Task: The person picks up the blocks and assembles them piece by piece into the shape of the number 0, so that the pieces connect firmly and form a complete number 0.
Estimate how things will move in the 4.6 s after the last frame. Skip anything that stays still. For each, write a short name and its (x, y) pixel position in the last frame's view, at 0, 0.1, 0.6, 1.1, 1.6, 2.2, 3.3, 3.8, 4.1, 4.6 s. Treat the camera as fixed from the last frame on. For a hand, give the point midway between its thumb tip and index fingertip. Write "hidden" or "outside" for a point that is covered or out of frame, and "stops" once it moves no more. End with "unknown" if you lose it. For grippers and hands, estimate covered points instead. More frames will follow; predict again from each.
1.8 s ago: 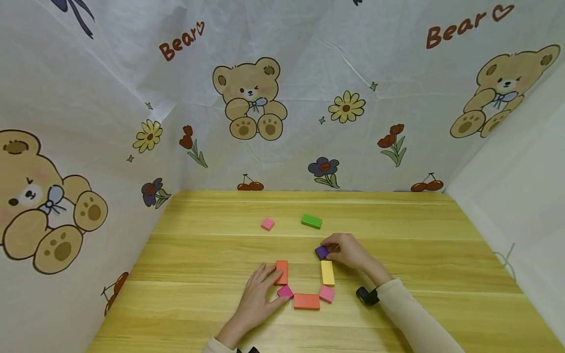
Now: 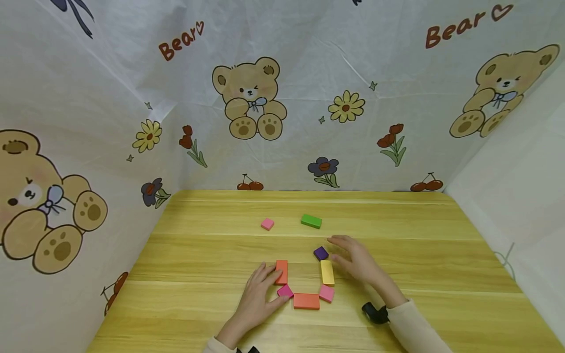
right hand: (333, 249) (333, 252) (328, 267) (325, 273) (326, 272) unknown

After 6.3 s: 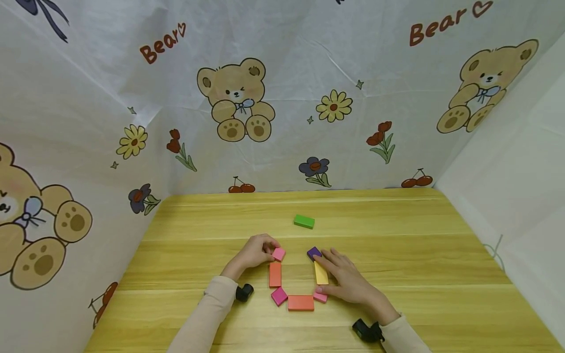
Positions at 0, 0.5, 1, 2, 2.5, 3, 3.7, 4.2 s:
left hand: (281, 255) (281, 255) (280, 255) (275, 256) (277, 257) (284, 268) (285, 277) unknown

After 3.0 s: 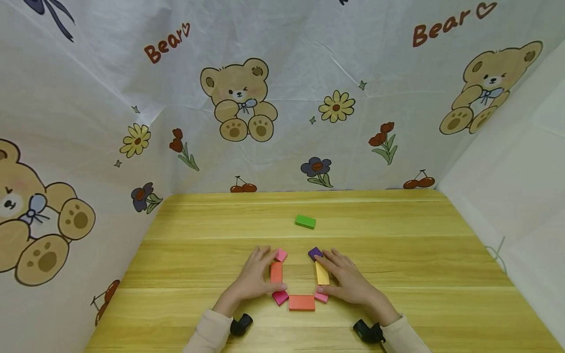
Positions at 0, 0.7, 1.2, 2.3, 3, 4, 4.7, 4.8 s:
green rectangular block: (305, 222) (305, 222) (305, 222) (305, 222) (304, 221) (305, 226) (303, 234) (303, 236)

